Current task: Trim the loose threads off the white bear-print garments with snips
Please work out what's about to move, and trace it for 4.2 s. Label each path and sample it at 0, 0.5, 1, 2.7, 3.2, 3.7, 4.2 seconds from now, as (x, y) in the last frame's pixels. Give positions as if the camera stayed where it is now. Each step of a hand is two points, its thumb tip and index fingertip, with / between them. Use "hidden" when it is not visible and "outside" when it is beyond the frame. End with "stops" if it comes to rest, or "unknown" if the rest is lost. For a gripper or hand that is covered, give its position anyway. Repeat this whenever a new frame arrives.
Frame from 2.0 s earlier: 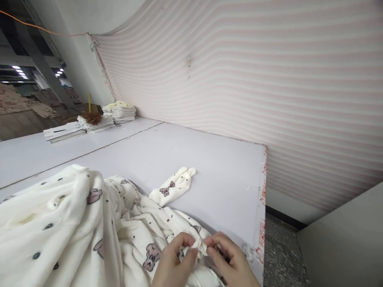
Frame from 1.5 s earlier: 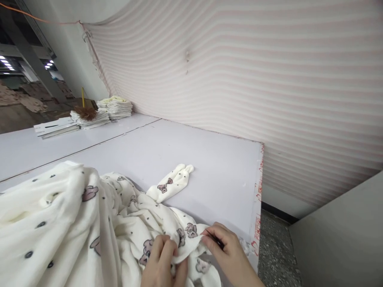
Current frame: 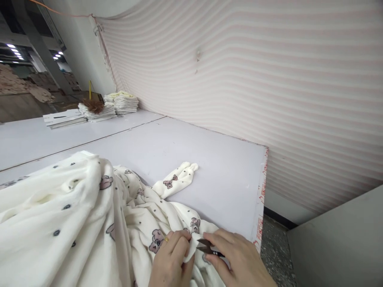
black thread snips: (211, 249) (210, 246) (205, 238) (199, 191) (215, 192) (203, 206) (201, 219)
stack of white bear-print garments: (120, 223) (119, 224) (117, 222) hidden (120, 209) (116, 215) (115, 217)
left hand: (185, 249)/(190, 258) (186, 243)/(183, 258) (191, 237)/(188, 236) unknown
right hand: (212, 253)/(202, 239) (208, 249)/(199, 236) (201, 242)/(194, 230) (192, 190)/(190, 191) (210, 195)/(205, 192) (195, 205)/(198, 212) (194, 223)/(192, 216)

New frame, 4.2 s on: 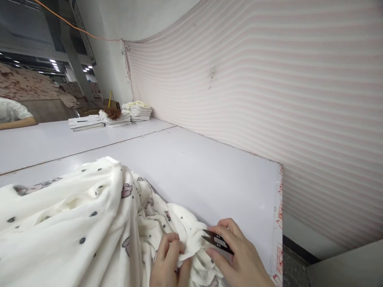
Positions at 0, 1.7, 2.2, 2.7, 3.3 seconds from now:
black thread snips: (217, 241) (203, 248) (213, 238) (274, 249) hidden
stack of white bear-print garments: (129, 227) hidden (125, 223) (125, 256) outside
right hand: (210, 245)/(206, 236) (198, 248)/(195, 239) (207, 234)/(205, 231) (266, 238)/(257, 232) (222, 245)/(219, 236)

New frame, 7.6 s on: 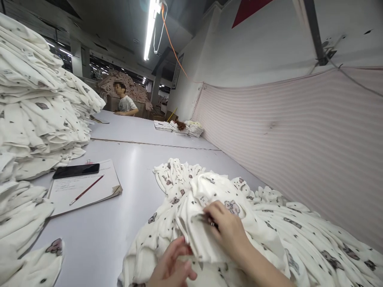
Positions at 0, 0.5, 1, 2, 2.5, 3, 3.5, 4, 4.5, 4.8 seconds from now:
black thread snips: (211, 221) (223, 222) (222, 217) (223, 217) (192, 229) (208, 206) (206, 229) (181, 266) (200, 210) (195, 224)
stack of white bear-print garments: (206, 227) (206, 227) (207, 228) (206, 220) (207, 221) (208, 220) (208, 220) (208, 227) stops
left hand: (190, 256)/(186, 238) (213, 249)/(202, 223) (210, 242)/(194, 222) (229, 235)/(217, 208) unknown
right hand: (212, 217)/(203, 212) (222, 222)/(214, 213) (228, 212)/(221, 208) (213, 215)/(207, 214) (194, 225)/(191, 212) (214, 207)/(209, 197) (206, 225)/(201, 215) (185, 263)/(177, 256) (200, 211)/(199, 213) (199, 223)/(194, 224)

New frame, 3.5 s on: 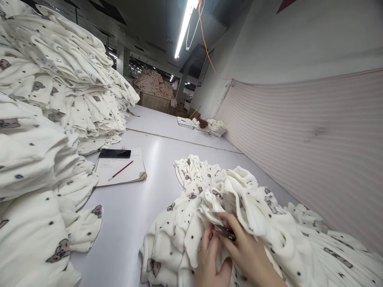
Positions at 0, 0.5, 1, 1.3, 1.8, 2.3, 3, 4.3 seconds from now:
black thread snips: (224, 232) (196, 259) (220, 211) (212, 223) (207, 235) (192, 220) (201, 203) (169, 219)
stack of white bear-print garments: (227, 223) (227, 231) (228, 232) (230, 231) (227, 229) (222, 222) (218, 219) (217, 212)
right hand: (225, 227)/(220, 216) (200, 258)/(193, 249) (219, 212)/(217, 213) (217, 223)/(211, 223) (202, 229)/(199, 236) (191, 222)/(189, 218) (200, 203)/(199, 203) (170, 221)/(166, 222)

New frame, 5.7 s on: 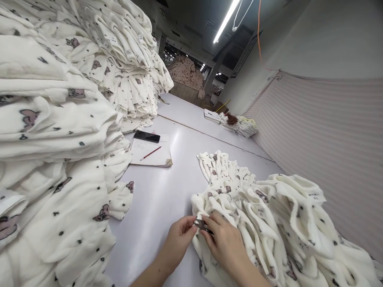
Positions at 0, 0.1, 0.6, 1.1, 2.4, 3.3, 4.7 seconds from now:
black thread snips: (203, 226) (203, 224) (204, 226) (215, 219) (248, 266) outside (249, 256)
stack of white bear-print garments: (263, 230) (263, 229) (263, 231) (263, 234) (267, 240) (264, 239) (256, 234)
left hand: (199, 224)/(202, 218) (200, 225)/(202, 218) (194, 216)/(197, 223) (194, 225)/(191, 220) (192, 201)/(192, 200) (233, 266)/(233, 243) (188, 213)/(188, 213)
right hand: (206, 227)/(201, 219) (207, 225)/(201, 219) (207, 227)/(201, 218) (214, 222)/(213, 214) (261, 271)/(242, 248) (260, 274)/(252, 267) (245, 251)/(244, 240)

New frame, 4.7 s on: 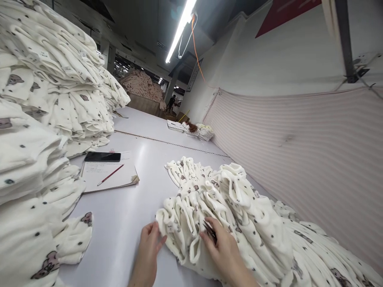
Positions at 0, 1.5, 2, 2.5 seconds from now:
black thread snips: (210, 232) hidden hidden (92, 177)
stack of white bear-print garments: (224, 219) (209, 167) stops
red pencil: (111, 175) (111, 175) (109, 177) (121, 160)

